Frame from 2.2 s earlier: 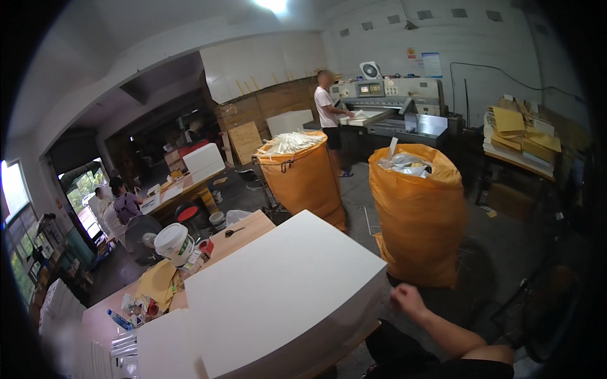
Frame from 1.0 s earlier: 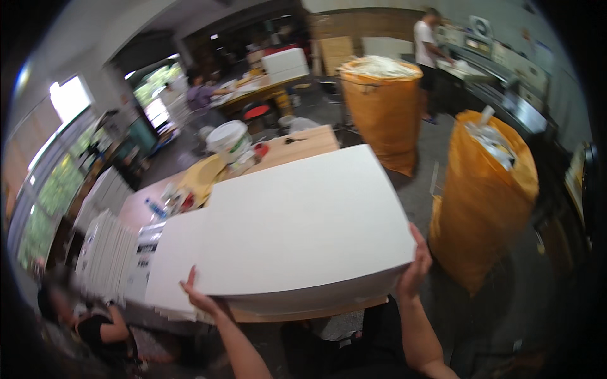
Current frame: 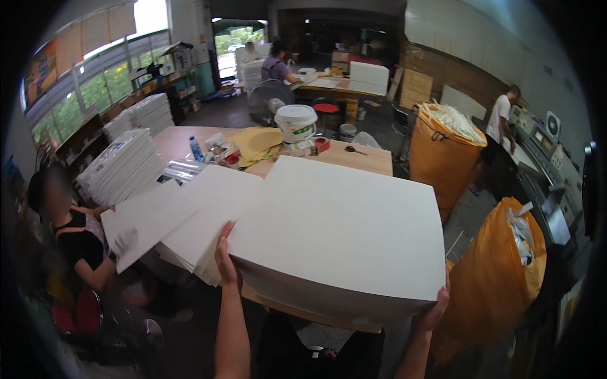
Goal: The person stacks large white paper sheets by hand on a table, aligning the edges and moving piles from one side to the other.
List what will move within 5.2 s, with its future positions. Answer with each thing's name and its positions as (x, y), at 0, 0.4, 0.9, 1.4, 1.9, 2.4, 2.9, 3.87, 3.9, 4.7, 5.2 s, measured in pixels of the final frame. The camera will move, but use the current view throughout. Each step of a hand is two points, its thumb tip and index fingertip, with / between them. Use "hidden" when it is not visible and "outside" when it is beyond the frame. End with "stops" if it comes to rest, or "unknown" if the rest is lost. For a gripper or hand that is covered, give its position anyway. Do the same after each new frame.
batch of large white paper sheets: (341, 227) (341, 227) (341, 227) (341, 227) (341, 227) (341, 227) (341, 227) (341, 227) (341, 227) (352, 221) (343, 215)
left hand: (221, 238)/(229, 224) (225, 237)/(228, 225) (208, 228)/(220, 219) (270, 224)/(273, 206) (383, 272)/(386, 268) (383, 273)/(385, 270) (383, 275)/(386, 272) (386, 278)/(389, 273) (386, 277)/(389, 273) (386, 275)/(395, 268) (390, 279)/(398, 264)
right hand: (445, 289)/(442, 268) (441, 286)/(444, 270) (438, 284)/(439, 269) (432, 281)/(433, 268) (434, 283)/(435, 269) (458, 269)/(465, 256) (430, 296)/(426, 303) (436, 291)/(429, 303) (437, 291)/(429, 303) (449, 260)/(446, 279) (447, 250)/(446, 269)

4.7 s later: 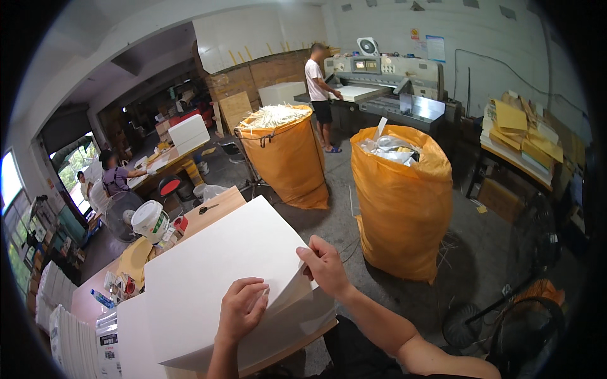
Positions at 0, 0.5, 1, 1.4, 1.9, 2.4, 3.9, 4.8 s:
batch of large white paper sheets: (226, 273) (217, 275) stops
left hand: (262, 298)/(263, 289) (265, 299)/(261, 284) (267, 307)/(258, 281) (267, 303)/(265, 285) (263, 298)/(259, 279) (261, 296)/(258, 276) (269, 290)/(271, 268) (274, 305)/(270, 278)
right hand: (294, 249)/(310, 261) (286, 244)/(301, 255) (290, 239)/(302, 256) (288, 240)/(300, 254) (286, 241)/(299, 257) (287, 242)/(300, 257) (310, 264)/(327, 267) (295, 243)/(302, 262)

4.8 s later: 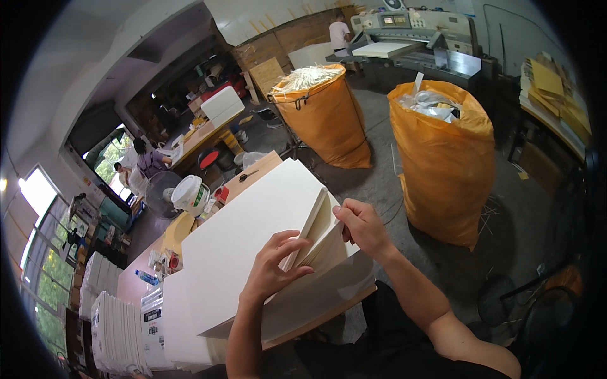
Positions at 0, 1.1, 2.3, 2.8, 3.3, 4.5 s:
batch of large white paper sheets: (251, 239) (253, 238) (255, 236) (264, 236) stops
left hand: (314, 271)/(309, 243) (304, 256)/(309, 240) (312, 269)/(314, 240) (317, 266)/(317, 231) (314, 254)/(316, 222) (318, 272)/(322, 240)
right hand: (335, 205)/(343, 225) (334, 209)/(342, 225) (350, 209)/(358, 223) (334, 273)/(328, 254) (350, 233)/(366, 235) (345, 209)/(350, 228)

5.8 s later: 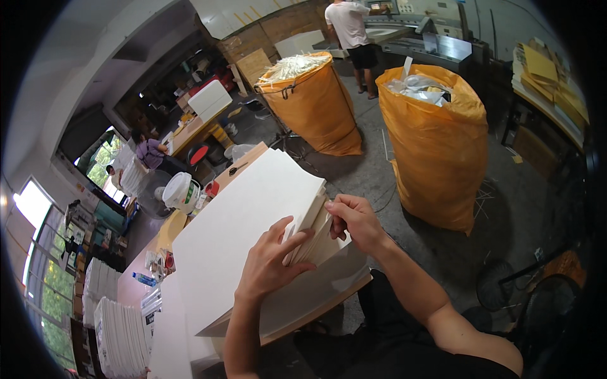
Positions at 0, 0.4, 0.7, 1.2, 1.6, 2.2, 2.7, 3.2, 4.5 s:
left hand: (306, 257)/(310, 232) (296, 248)/(306, 229) (309, 263)/(310, 233) (319, 263)/(333, 238) (316, 252)/(309, 214) (299, 240)/(314, 227) (313, 261)/(313, 230) (307, 256)/(315, 229) (312, 256)/(317, 231)
right hand: (328, 202)/(336, 218) (326, 210)/(336, 223) (329, 202)/(338, 218) (327, 265)/(316, 247) (339, 248)/(337, 239) (328, 211)/(340, 223) (332, 204)/(338, 220) (338, 205)/(344, 223) (333, 208)/(342, 222)

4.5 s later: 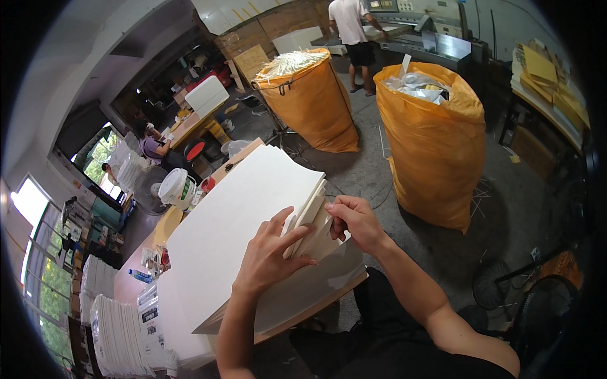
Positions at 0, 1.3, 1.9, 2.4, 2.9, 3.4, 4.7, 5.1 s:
batch of large white paper sheets: (241, 227) (241, 228) (244, 230) (256, 240) (256, 253) (180, 302) (172, 313) (172, 313)
left hand: (307, 253)/(312, 229) (309, 254)/(315, 226) (262, 279)/(256, 250) (227, 341)/(220, 335) (230, 320)/(243, 307) (200, 374)/(190, 360) (188, 363)/(184, 360) (285, 255)/(286, 238)
right hand: (328, 205)/(337, 220) (336, 204)/(344, 221) (312, 281)/(306, 245) (326, 276)/(320, 248) (328, 277)/(329, 245) (223, 334)/(218, 308) (359, 303)/(363, 304) (358, 222)/(367, 228)

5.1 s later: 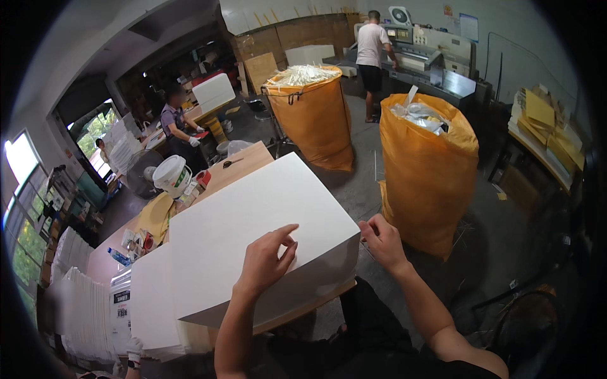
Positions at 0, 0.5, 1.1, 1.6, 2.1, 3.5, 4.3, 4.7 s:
batch of large white paper sheets: (258, 230) (249, 227) (248, 226) (247, 227) (248, 227) (254, 227) (243, 227) (241, 225)
left hand: (290, 246)/(294, 230) (298, 251)/(295, 238) (298, 258)/(291, 235) (303, 263)/(296, 240) (303, 259)/(302, 237) (303, 252)/(303, 225) (310, 254)/(309, 233) (307, 258)/(307, 232)
right hand: (361, 225)/(367, 232) (328, 208)/(339, 220) (333, 194)/(339, 214) (331, 199)/(338, 214) (330, 197)/(338, 214) (328, 254)/(328, 243) (333, 201)/(341, 217) (335, 201)/(342, 219)

